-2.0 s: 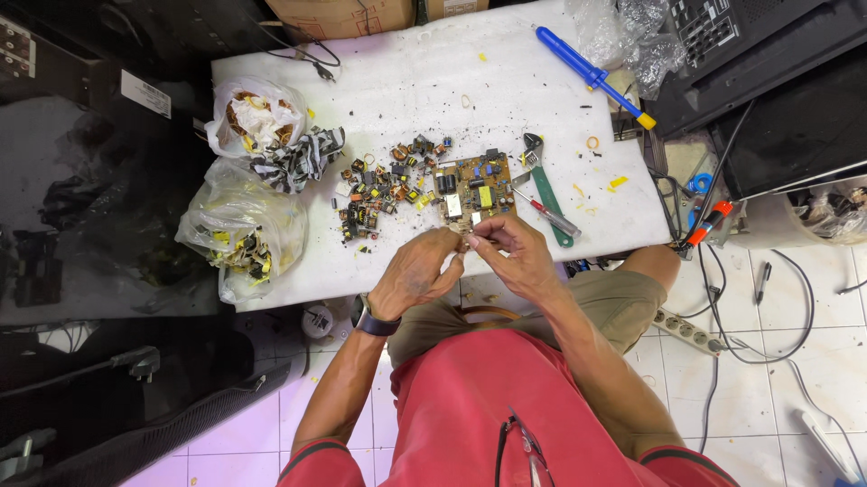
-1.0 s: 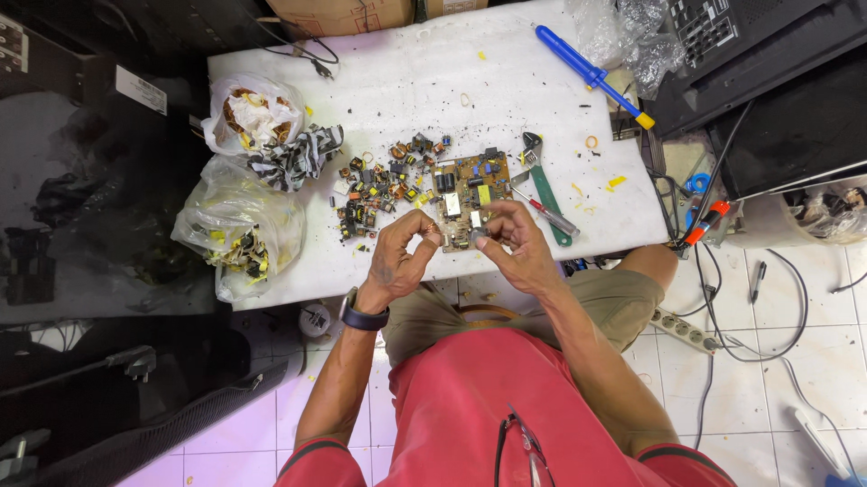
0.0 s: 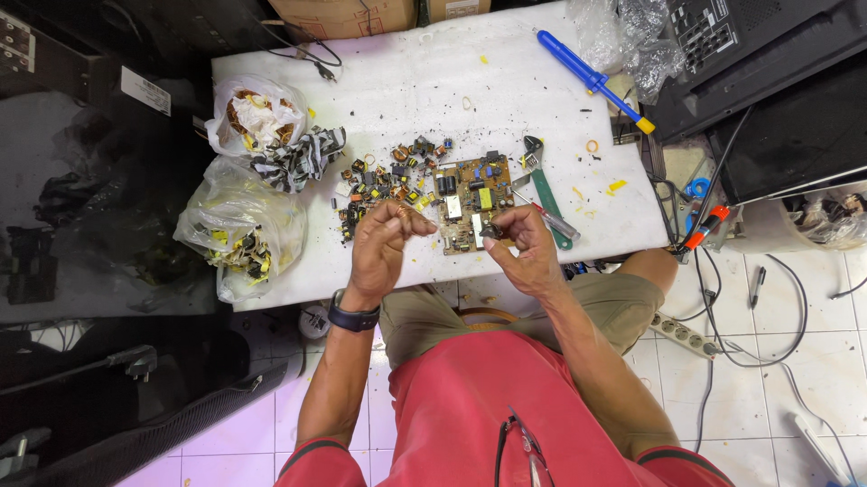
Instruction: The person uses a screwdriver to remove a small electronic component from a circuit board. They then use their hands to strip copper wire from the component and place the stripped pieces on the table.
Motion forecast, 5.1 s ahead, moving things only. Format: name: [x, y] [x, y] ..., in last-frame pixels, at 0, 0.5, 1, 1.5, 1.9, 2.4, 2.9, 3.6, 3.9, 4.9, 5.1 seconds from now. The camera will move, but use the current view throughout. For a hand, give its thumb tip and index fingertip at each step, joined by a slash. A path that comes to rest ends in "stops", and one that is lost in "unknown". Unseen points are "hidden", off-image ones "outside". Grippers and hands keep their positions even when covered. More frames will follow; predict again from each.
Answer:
small black coil component: [490, 234] [480, 254] [489, 245] [486, 243] [486, 246] [468, 250] [463, 255] [458, 243] [469, 240] [496, 229] [486, 235]
copper wire: [417, 216] [452, 213] [442, 215] [442, 214] [448, 227] [456, 242] [445, 242] [436, 227] [413, 215] [407, 224] [401, 219]
left hand: [397, 220]/[405, 230] [450, 221]/[450, 201] [437, 221]/[450, 218] [434, 220]/[450, 210] [496, 265]/[482, 253] [461, 238]/[453, 250] [438, 237]/[436, 252] [424, 223]/[424, 237] [396, 202]/[401, 217] [348, 216]/[391, 210] [334, 218]/[386, 200]
right hand: [490, 241]/[501, 222] [470, 261]/[480, 250] [479, 243]/[468, 225] [473, 238]/[464, 232] [489, 248]/[484, 238] [472, 254]/[462, 236] [471, 265]/[456, 254] [448, 272]/[440, 217] [463, 248]/[459, 232] [502, 231]/[504, 203] [480, 239]/[486, 222]

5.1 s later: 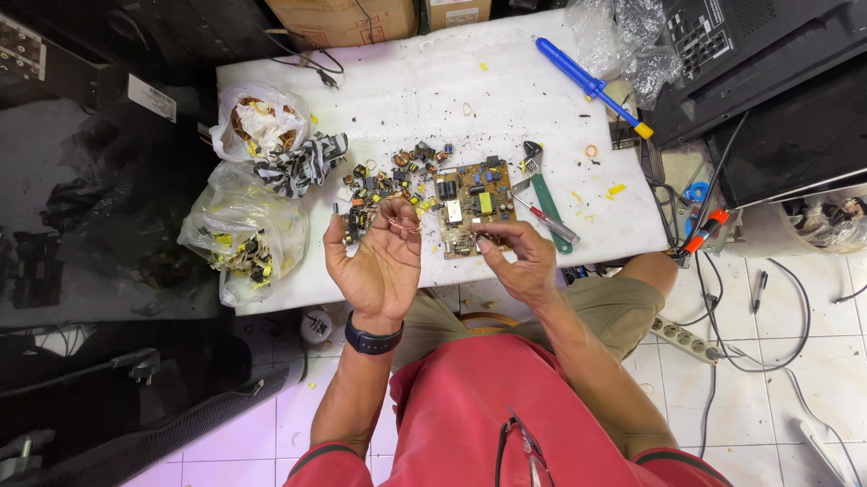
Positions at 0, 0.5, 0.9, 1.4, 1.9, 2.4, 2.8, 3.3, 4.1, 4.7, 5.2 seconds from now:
small black coil component: [485, 238] [470, 253] [498, 227] [482, 244] [458, 249] [466, 244] [475, 252] [482, 255] [483, 244] stops
copper wire: [401, 222] [403, 194] [445, 235] [440, 228] [432, 227] [423, 226] [421, 232] [410, 222] [396, 214] [383, 196] [465, 239]
left hand: [335, 221]/[385, 203] [392, 222]/[407, 181] [450, 240]/[442, 242] [434, 226]/[431, 241] [423, 223]/[420, 238] [407, 219]/[403, 230] [407, 228]/[405, 239] [373, 215]/[393, 218] [340, 214]/[381, 206] [323, 221]/[369, 189] [466, 237]/[452, 250]
right hand: [479, 242]/[485, 225] [468, 262]/[466, 237] [494, 233]/[500, 202] [477, 249]/[474, 230] [453, 265]/[442, 228] [466, 249]/[458, 232] [463, 256]/[465, 242] [468, 257]/[470, 240] [471, 244]/[472, 231] [476, 245]/[474, 231] [488, 241]/[483, 224]

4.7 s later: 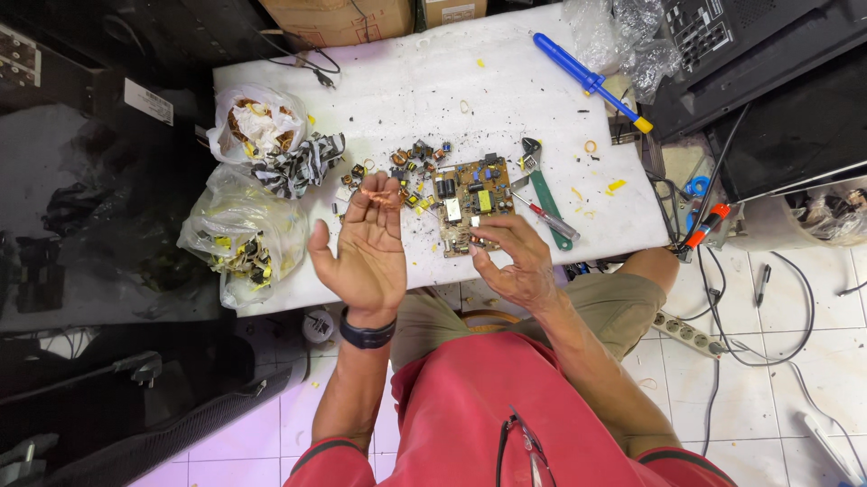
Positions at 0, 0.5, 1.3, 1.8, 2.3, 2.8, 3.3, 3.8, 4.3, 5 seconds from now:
small black coil component: [481, 242] [482, 239] [473, 250] [483, 252] [450, 245] [470, 247] [465, 247] [492, 239] [475, 250] [476, 234]
copper wire: [381, 196] [463, 238] [453, 239] [427, 230] [420, 230] [420, 224] [402, 217] [390, 217] [413, 198] [464, 234]
left hand: [320, 222]/[366, 188] [464, 236]/[451, 249] [444, 227]/[436, 250] [418, 224]/[420, 245] [411, 222]/[404, 240] [408, 216]/[404, 228] [388, 209]/[384, 226] [375, 212]/[373, 228] [414, 229]/[411, 181] [470, 236]/[463, 251]
right hand: [475, 244]/[473, 230] [487, 239]/[482, 223] [467, 255]/[476, 233] [479, 251]/[478, 247] [456, 253]/[457, 230] [455, 248]/[454, 229] [462, 253]/[461, 244] [482, 243]/[489, 225] [466, 254]/[463, 234] [485, 236]/[473, 216]

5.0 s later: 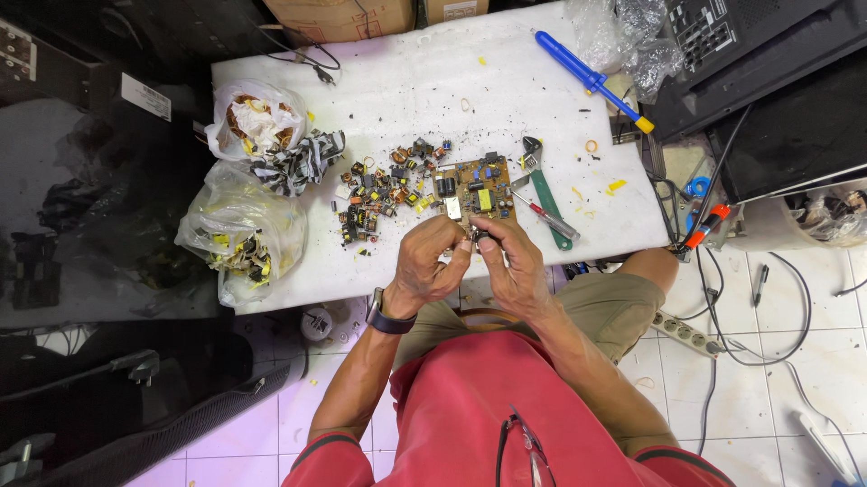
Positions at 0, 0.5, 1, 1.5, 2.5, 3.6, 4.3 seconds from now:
small black coil component: [477, 235] [470, 241] [465, 250] [502, 255] [495, 243] [477, 239] [492, 218]
copper wire: [465, 235] [452, 237] [443, 237] [441, 230] [400, 220] [466, 232] [471, 228]
left hand: [470, 238]/[463, 252] [452, 230]/[446, 250] [439, 233]/[441, 257] [425, 225]/[424, 240] [387, 215]/[385, 228] [467, 233]/[465, 248] [463, 224]/[476, 223]
right hand: [486, 238]/[473, 218] [472, 247]/[472, 226] [465, 256]/[466, 237] [488, 262]/[509, 253] [505, 238]/[490, 223] [475, 246]/[478, 219] [494, 225]/[490, 200]

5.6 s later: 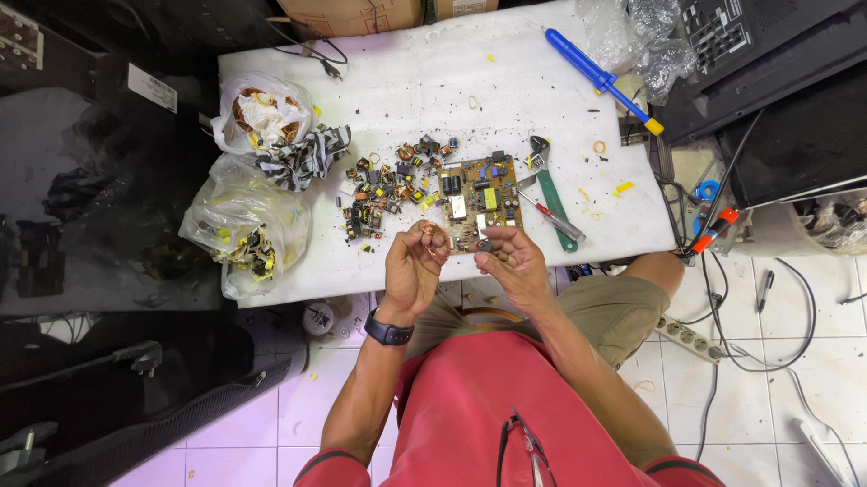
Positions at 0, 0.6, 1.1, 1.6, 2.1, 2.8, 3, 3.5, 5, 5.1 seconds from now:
small black coil component: [485, 245] [480, 241] [488, 227] [473, 232] [483, 224] [442, 286] [456, 268] [477, 242] [459, 247] [464, 250]
copper wire: [432, 235] [416, 246] [410, 259] [396, 260] [408, 263] [398, 218] [442, 256] [440, 255] [391, 252] [387, 239]
left hand: [420, 232]/[423, 238] [403, 243]/[406, 249] [398, 252]/[400, 257] [385, 253]/[387, 260] [397, 256]/[401, 263] [398, 232]/[406, 211] [446, 268]/[450, 264] [442, 251]/[439, 275] [377, 244]/[380, 262] [363, 246]/[378, 250]
right hand: [476, 255]/[484, 231] [486, 239]/[480, 230] [483, 231]/[480, 221] [477, 231]/[470, 225] [490, 217]/[477, 213] [438, 292]/[427, 282] [458, 275]/[444, 259] [481, 243]/[473, 229] [465, 247]/[455, 235] [469, 244]/[454, 234]

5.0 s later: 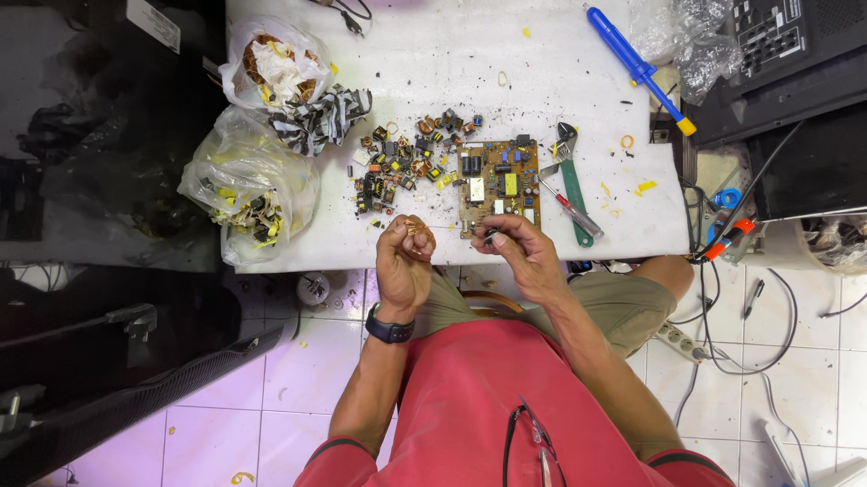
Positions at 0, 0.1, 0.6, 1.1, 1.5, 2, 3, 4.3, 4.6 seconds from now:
small black coil component: [489, 237] [494, 240] [489, 243] [495, 235] [494, 236] [477, 233] [475, 250] [567, 218] [522, 246]
copper wire: [417, 235] [415, 221] [484, 224] [479, 232] [480, 235] [465, 237] [450, 237] [376, 216] [428, 218]
left hand: [403, 225]/[404, 245] [390, 227]/[405, 232] [490, 250]/[491, 223] [476, 235]/[476, 241] [480, 237]/[476, 249] [467, 234]/[467, 249] [461, 241]/[443, 250] [348, 200]/[356, 215] [410, 215]/[414, 211]
right hand: [496, 237]/[485, 223] [500, 235]/[484, 222] [486, 253]/[489, 232] [503, 244]/[511, 219] [492, 247]/[500, 222] [495, 249]/[489, 231] [483, 261]/[491, 227] [571, 217]/[575, 211] [493, 240]/[493, 208]

